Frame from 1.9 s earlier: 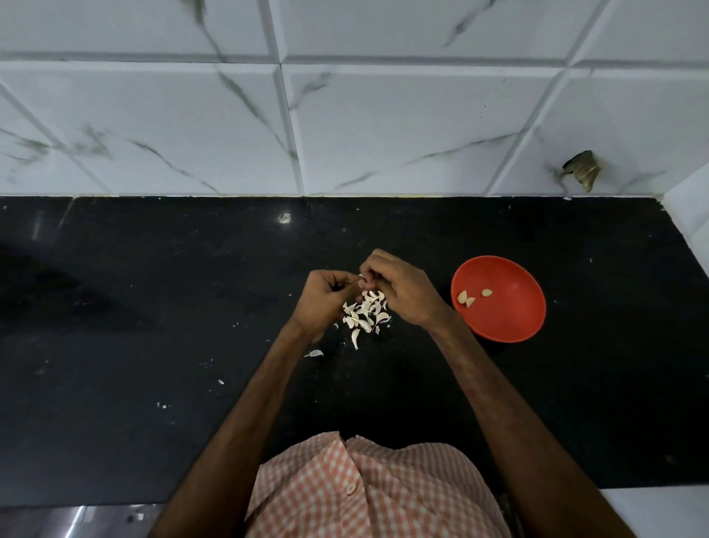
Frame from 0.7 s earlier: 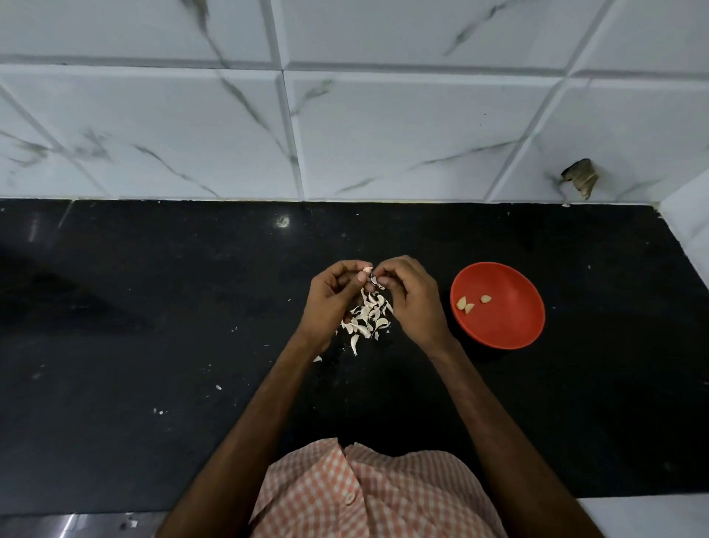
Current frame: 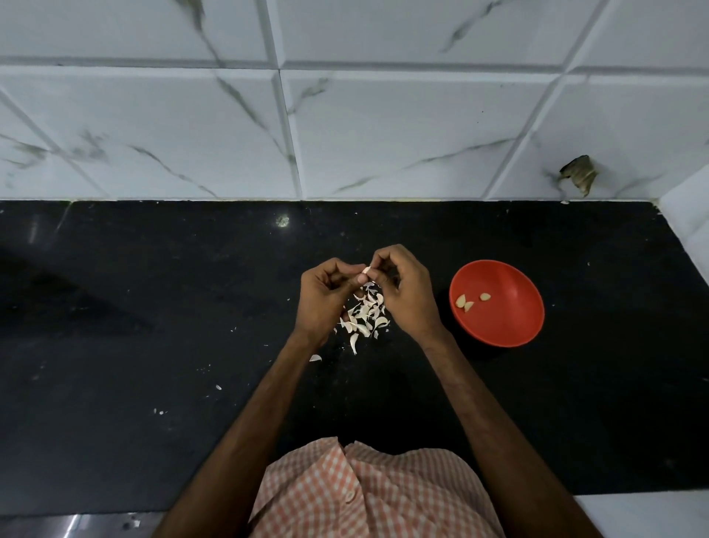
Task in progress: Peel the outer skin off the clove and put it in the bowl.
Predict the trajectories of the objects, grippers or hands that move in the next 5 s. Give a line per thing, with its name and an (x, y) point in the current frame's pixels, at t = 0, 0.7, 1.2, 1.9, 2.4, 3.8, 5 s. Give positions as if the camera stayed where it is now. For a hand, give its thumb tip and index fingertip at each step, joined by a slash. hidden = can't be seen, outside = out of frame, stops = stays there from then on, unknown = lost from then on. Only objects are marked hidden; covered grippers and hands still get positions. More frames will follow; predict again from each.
small garlic clove: (367, 270) (364, 267) (358, 263) (355, 261) (360, 263) (355, 265) (365, 259)
left hand: (364, 277)/(362, 274) (363, 275)/(363, 258) (361, 272)/(369, 265) (356, 269)/(365, 260) (361, 272)/(364, 262) (357, 265)/(369, 274) (360, 266)/(362, 257)

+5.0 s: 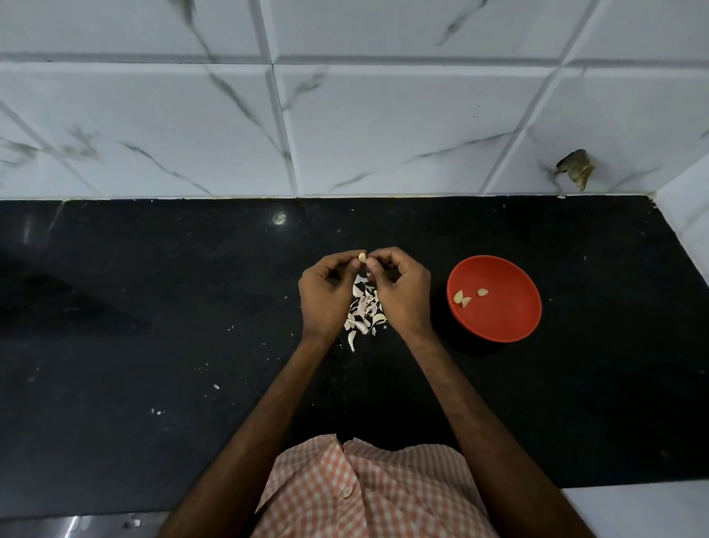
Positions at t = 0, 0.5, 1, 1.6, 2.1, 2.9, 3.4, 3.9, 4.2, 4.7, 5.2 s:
left hand: (357, 263)/(359, 254) (359, 259)/(356, 254) (357, 264)/(361, 255) (363, 266)/(362, 248) (361, 264)/(366, 253) (353, 260)/(356, 252) (360, 262)/(362, 255) (361, 263)/(363, 248) (356, 262)/(362, 253) (351, 260)/(355, 249) (345, 256)/(344, 258)
right hand: (369, 262)/(367, 259) (376, 259)/(371, 254) (365, 264)/(371, 256) (379, 257)/(376, 258) (374, 257)/(375, 259) (377, 250)/(370, 245) (363, 266)/(366, 257) (368, 258)/(368, 255) (375, 261)/(367, 258) (369, 259)/(370, 255) (357, 262)/(359, 254)

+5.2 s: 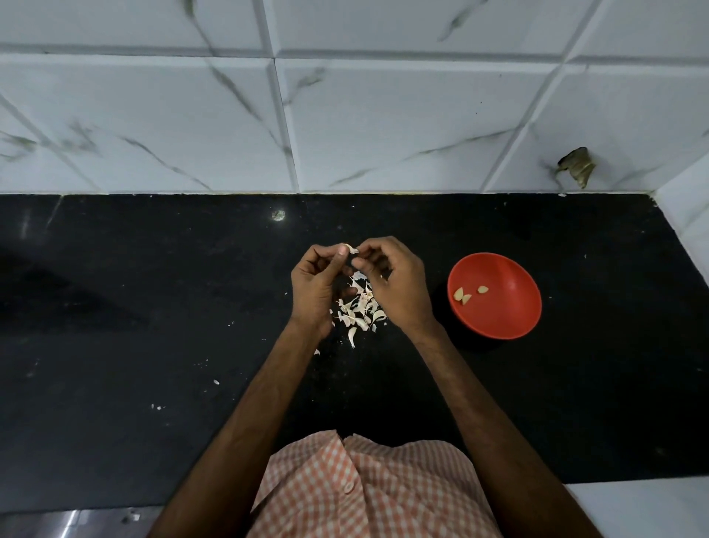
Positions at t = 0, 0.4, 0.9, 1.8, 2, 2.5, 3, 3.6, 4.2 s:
right hand: (358, 258)/(360, 250) (370, 257)/(366, 257) (360, 259)/(353, 266) (360, 256)/(358, 258) (360, 259)/(359, 260) (360, 251)/(358, 252) (356, 256)/(357, 254) (354, 257)/(356, 256) (347, 258)/(349, 254)

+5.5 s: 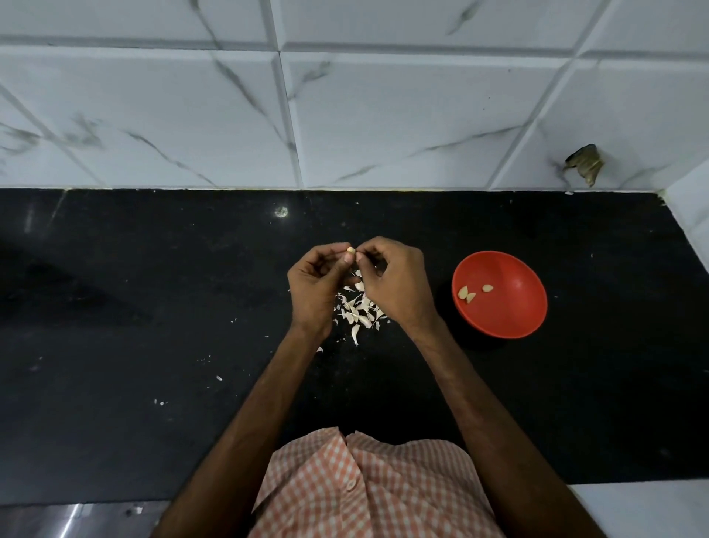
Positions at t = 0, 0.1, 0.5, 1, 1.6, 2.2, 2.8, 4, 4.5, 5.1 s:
small garlic clove: (351, 251) (354, 252) (358, 257) (357, 256) (348, 261) (347, 268) (355, 267) stops
left hand: (351, 260)/(349, 249) (352, 261)/(351, 251) (356, 261)/(359, 253) (351, 263)/(354, 251) (346, 269)/(346, 256) (345, 277)/(346, 268) (353, 276)/(352, 266) (348, 271)/(352, 262) (351, 273)/(356, 268) (352, 271)/(359, 264)
right hand: (359, 255)/(358, 255) (360, 255)/(359, 255) (359, 259)/(362, 261) (360, 258)/(364, 259) (374, 261)/(370, 257) (367, 265)/(363, 262) (356, 268)/(360, 270) (366, 257)/(364, 254) (359, 270)/(358, 264) (368, 266)/(358, 263)

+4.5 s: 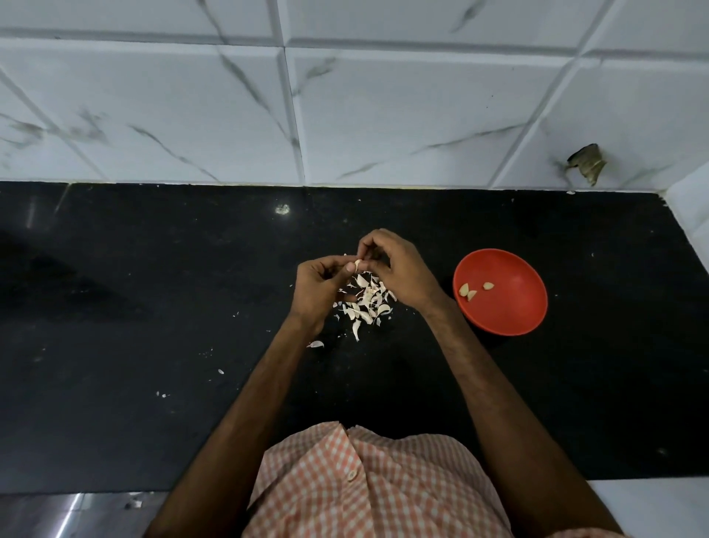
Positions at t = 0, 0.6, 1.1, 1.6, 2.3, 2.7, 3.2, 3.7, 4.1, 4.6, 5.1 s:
small garlic clove: (358, 263) (357, 262) (346, 258) (351, 262) (341, 259) (340, 261) (351, 265) (427, 296) (480, 290) (470, 307) (470, 307)
left hand: (353, 268)/(359, 263) (354, 267)/(362, 259) (345, 262)/(351, 252) (350, 271)/(351, 261) (342, 269)/(341, 259) (340, 269)/(341, 260) (353, 278)/(349, 263) (345, 276)/(348, 269) (353, 289)/(355, 281) (359, 331)/(361, 311) (348, 314)/(352, 300)
right hand: (361, 266)/(361, 259) (371, 261)/(361, 258) (371, 270)/(370, 261) (371, 288)/(379, 288) (381, 289)/(379, 280) (390, 284)/(383, 282) (386, 281)/(379, 272) (440, 273)/(415, 272) (508, 271)/(472, 268) (395, 312)/(386, 297) (399, 314)/(389, 301)

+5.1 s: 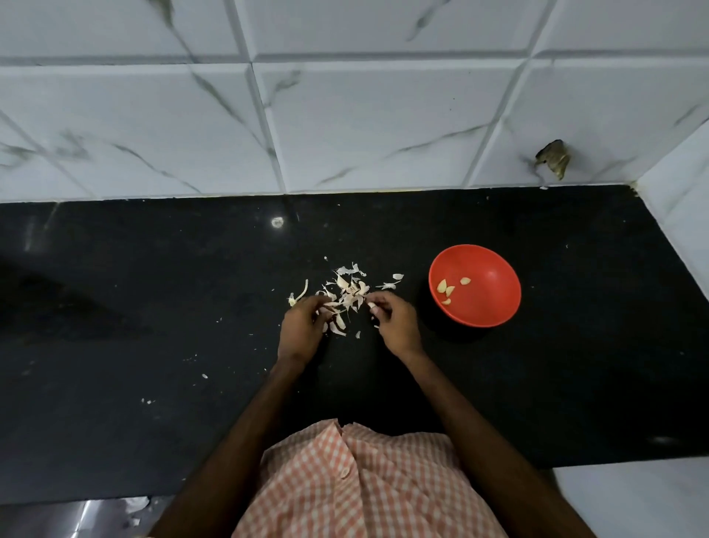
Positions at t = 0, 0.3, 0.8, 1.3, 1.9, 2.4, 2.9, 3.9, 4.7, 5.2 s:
unpeeled garlic clove: (371, 306) (362, 299) (345, 295) (335, 288) (338, 292) (334, 288) (317, 281) (309, 279) (329, 281) (330, 278)
left hand: (327, 315)/(331, 300) (343, 304)/(344, 300) (341, 299)/(345, 291) (332, 295)/(332, 293) (335, 297)/(332, 299) (330, 293)/(330, 289) (315, 283)/(322, 274) (307, 278)/(313, 270) (325, 287)/(330, 282) (326, 280)/(332, 274)
right hand: (378, 312)/(368, 300) (366, 301)/(363, 295) (350, 298)/(347, 297) (342, 293)/(340, 294) (345, 292)/(341, 296) (341, 290)/(336, 295) (339, 290)/(336, 297) (338, 295)/(339, 292) (331, 282)/(332, 284) (336, 275)/(335, 280)

